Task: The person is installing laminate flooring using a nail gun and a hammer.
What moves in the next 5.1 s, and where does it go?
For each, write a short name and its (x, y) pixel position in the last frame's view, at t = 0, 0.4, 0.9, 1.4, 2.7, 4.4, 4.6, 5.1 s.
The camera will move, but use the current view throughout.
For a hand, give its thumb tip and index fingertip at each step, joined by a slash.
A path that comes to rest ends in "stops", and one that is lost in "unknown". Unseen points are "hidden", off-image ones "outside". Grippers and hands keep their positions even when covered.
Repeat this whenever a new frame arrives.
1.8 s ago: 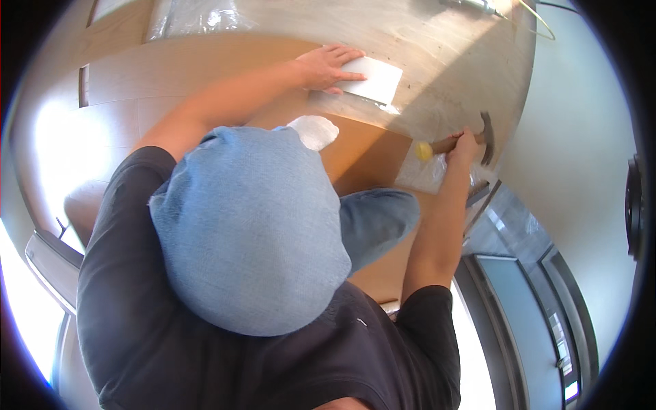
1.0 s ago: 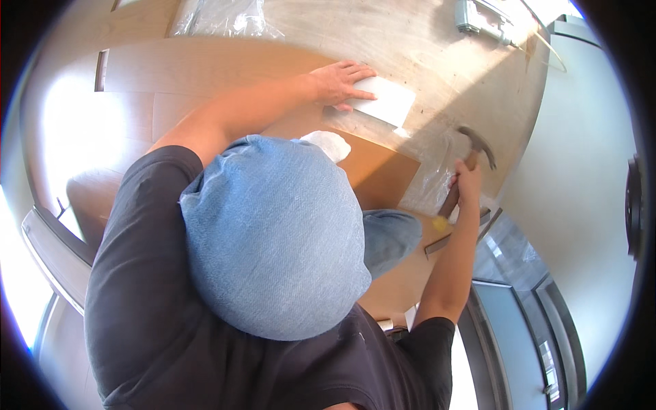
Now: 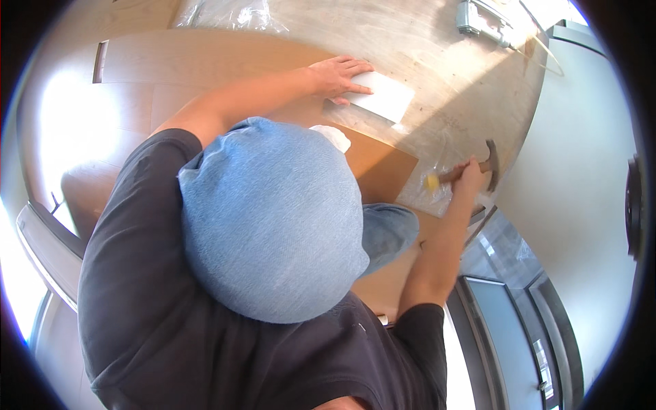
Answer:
claw hammer with wooden handle: (466, 172) (466, 179) (412, 157) (416, 144) (471, 172) (450, 165) (451, 152) (439, 143)
left hand: (345, 101)/(371, 90) (343, 100)/(369, 91) (344, 102)/(369, 88) (365, 109)/(388, 91) (360, 107)/(383, 91) (349, 101)/(375, 86) stops
right hand: (460, 148)/(459, 154) (462, 156)/(461, 162) (409, 141)/(411, 144) (404, 138)/(406, 140) (464, 150)/(463, 153) (439, 148)/(441, 151) (456, 141)/(456, 143) (435, 138)/(437, 140)

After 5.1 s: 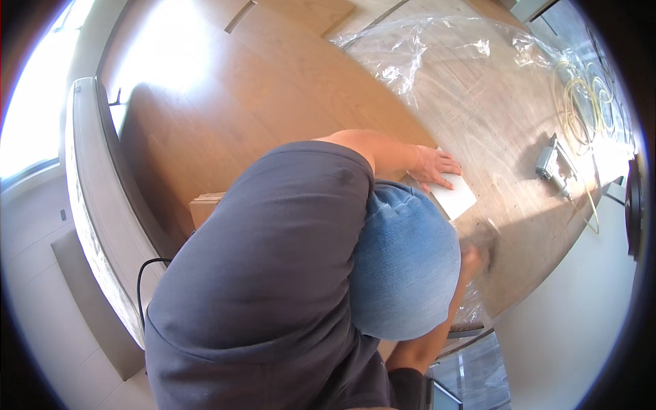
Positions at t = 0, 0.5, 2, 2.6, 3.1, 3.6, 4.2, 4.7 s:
claw hammer with wooden handle: (476, 256) (466, 242) (460, 268) (476, 276) (479, 290) (480, 283) (454, 238) (469, 283)
white tapping block: (449, 190) (447, 188) (444, 184) (444, 182) (441, 183) (442, 181) stops
left hand: (428, 190)/(452, 189) (424, 188)/(449, 187) (420, 178)/(445, 178) (418, 177)/(443, 177) (413, 171)/(441, 173) (413, 169)/(441, 172) (425, 188)/(455, 181) (426, 188)/(454, 179)
right hand: (475, 251)/(475, 253) (464, 244)/(465, 245) (462, 253)/(462, 256) (483, 261)/(482, 264) (489, 268)/(487, 270) (490, 264)/(487, 266) (447, 230)/(448, 233) (481, 265)/(477, 269)

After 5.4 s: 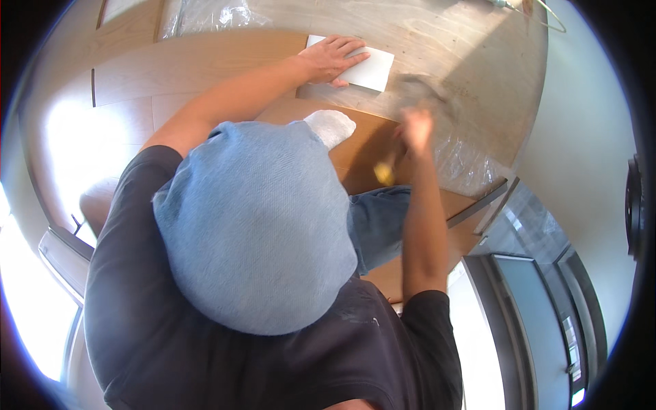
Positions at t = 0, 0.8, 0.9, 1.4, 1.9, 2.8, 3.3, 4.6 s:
claw hammer with wooden handle: (405, 133) (468, 139) (422, 123) (403, 128) (405, 126) (474, 129) (477, 132) (463, 137)
left hand: (344, 81)/(366, 52) (339, 82)/(362, 53) (338, 81)/(361, 52) (336, 79)/(360, 52) (335, 81)/(359, 53) (338, 81)/(361, 54) (336, 81)/(359, 54) (324, 79)/(349, 52)
right hand: (422, 108)/(425, 112) (468, 111)/(464, 119) (445, 103)/(442, 112) (438, 110)/(435, 115) (423, 104)/(425, 109) (469, 110)/(464, 118) (465, 112)/(463, 116) (462, 111)/(461, 122)

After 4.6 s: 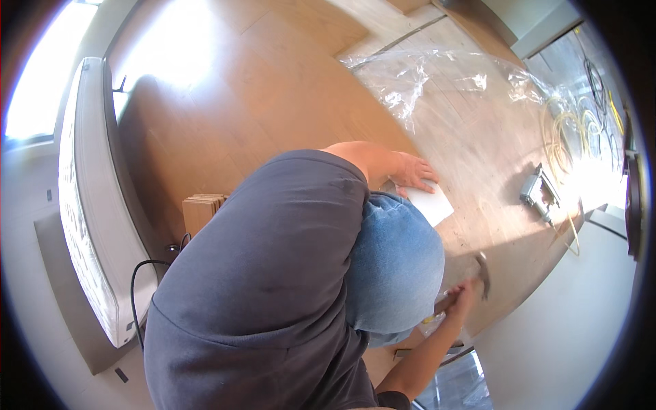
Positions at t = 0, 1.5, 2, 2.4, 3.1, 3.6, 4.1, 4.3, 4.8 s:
claw hammer with wooden handle: (457, 295) hidden (457, 244) (431, 267) (472, 260) stops
white tapping block: (426, 198) (427, 195) (427, 195) (425, 197) (469, 168) stops
clear plastic sheet: (430, 87) (430, 87) (430, 87) (430, 87) (430, 87) (430, 87) (430, 87) (432, 69) (422, 40)
left hand: (404, 195)/(433, 192) (402, 194)/(433, 191) (403, 193)/(433, 192) (402, 194)/(434, 192) (363, 121)/(369, 96) (308, 104)/(308, 93) (365, 52)/(368, 48) (384, 61)/(383, 54) (389, 27)/(386, 28)
right hand: (468, 278)/(463, 285) (431, 253)/(431, 259) (439, 247)/(438, 251) (436, 247)/(436, 254) (449, 249)/(459, 245) (437, 237)/(440, 233) (431, 165)/(442, 166) (423, 108)/(431, 118) (443, 52)/(445, 58)

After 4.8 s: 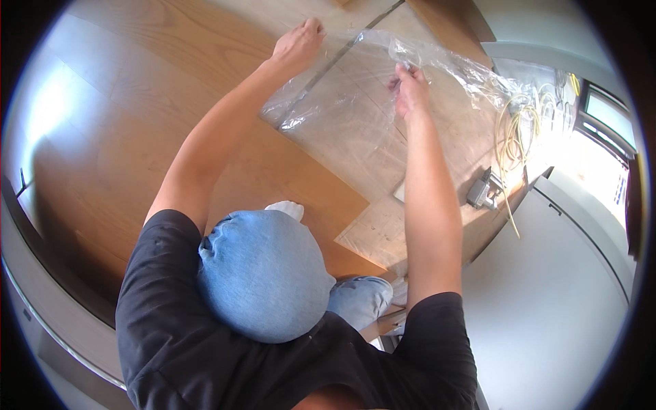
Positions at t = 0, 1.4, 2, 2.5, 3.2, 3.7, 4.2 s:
clear plastic sheet: (384, 82) (380, 130) (357, 149) stops
left hand: (321, 31)/(316, 29) (337, 112)/(352, 92) (366, 149)/(383, 132) (250, 203)/(252, 191) (283, 184)/(288, 171) (323, 165)/(330, 157) (331, 165)/(335, 160)
right hand: (398, 63)/(398, 66) (349, 168)/(362, 152) (419, 238)/(429, 233) (486, 199)/(491, 184) (372, 196)/(377, 187) (380, 191)/(385, 183) (424, 244)/(433, 239)

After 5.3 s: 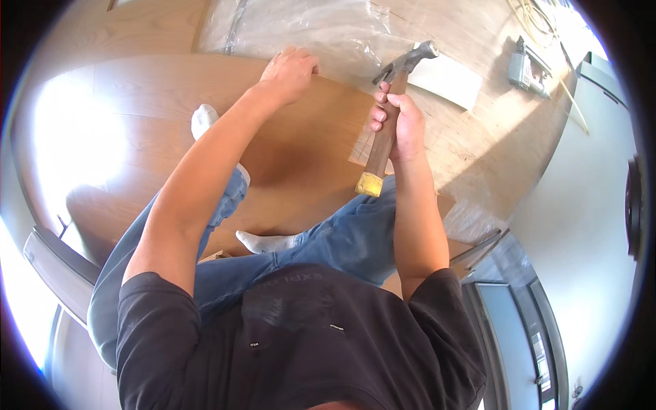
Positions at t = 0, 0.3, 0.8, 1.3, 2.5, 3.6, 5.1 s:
claw hammer with wooden handle: (390, 115) (378, 118) (366, 128) (380, 117) stops
laminate floor plank: (215, 86) (215, 85) (215, 84) (208, 84) (208, 84) (198, 86) (205, 81)
left hand: (304, 67)/(312, 71) (306, 68)/(311, 71) (304, 70)/(308, 73) (304, 45)/(311, 45) (332, 74)/(326, 72) (257, 58)/(264, 58) (272, 69)/(284, 67)
right hand: (389, 95)/(381, 86) (379, 102)/(374, 93) (362, 117)/(365, 102) (384, 113)/(371, 106) stops

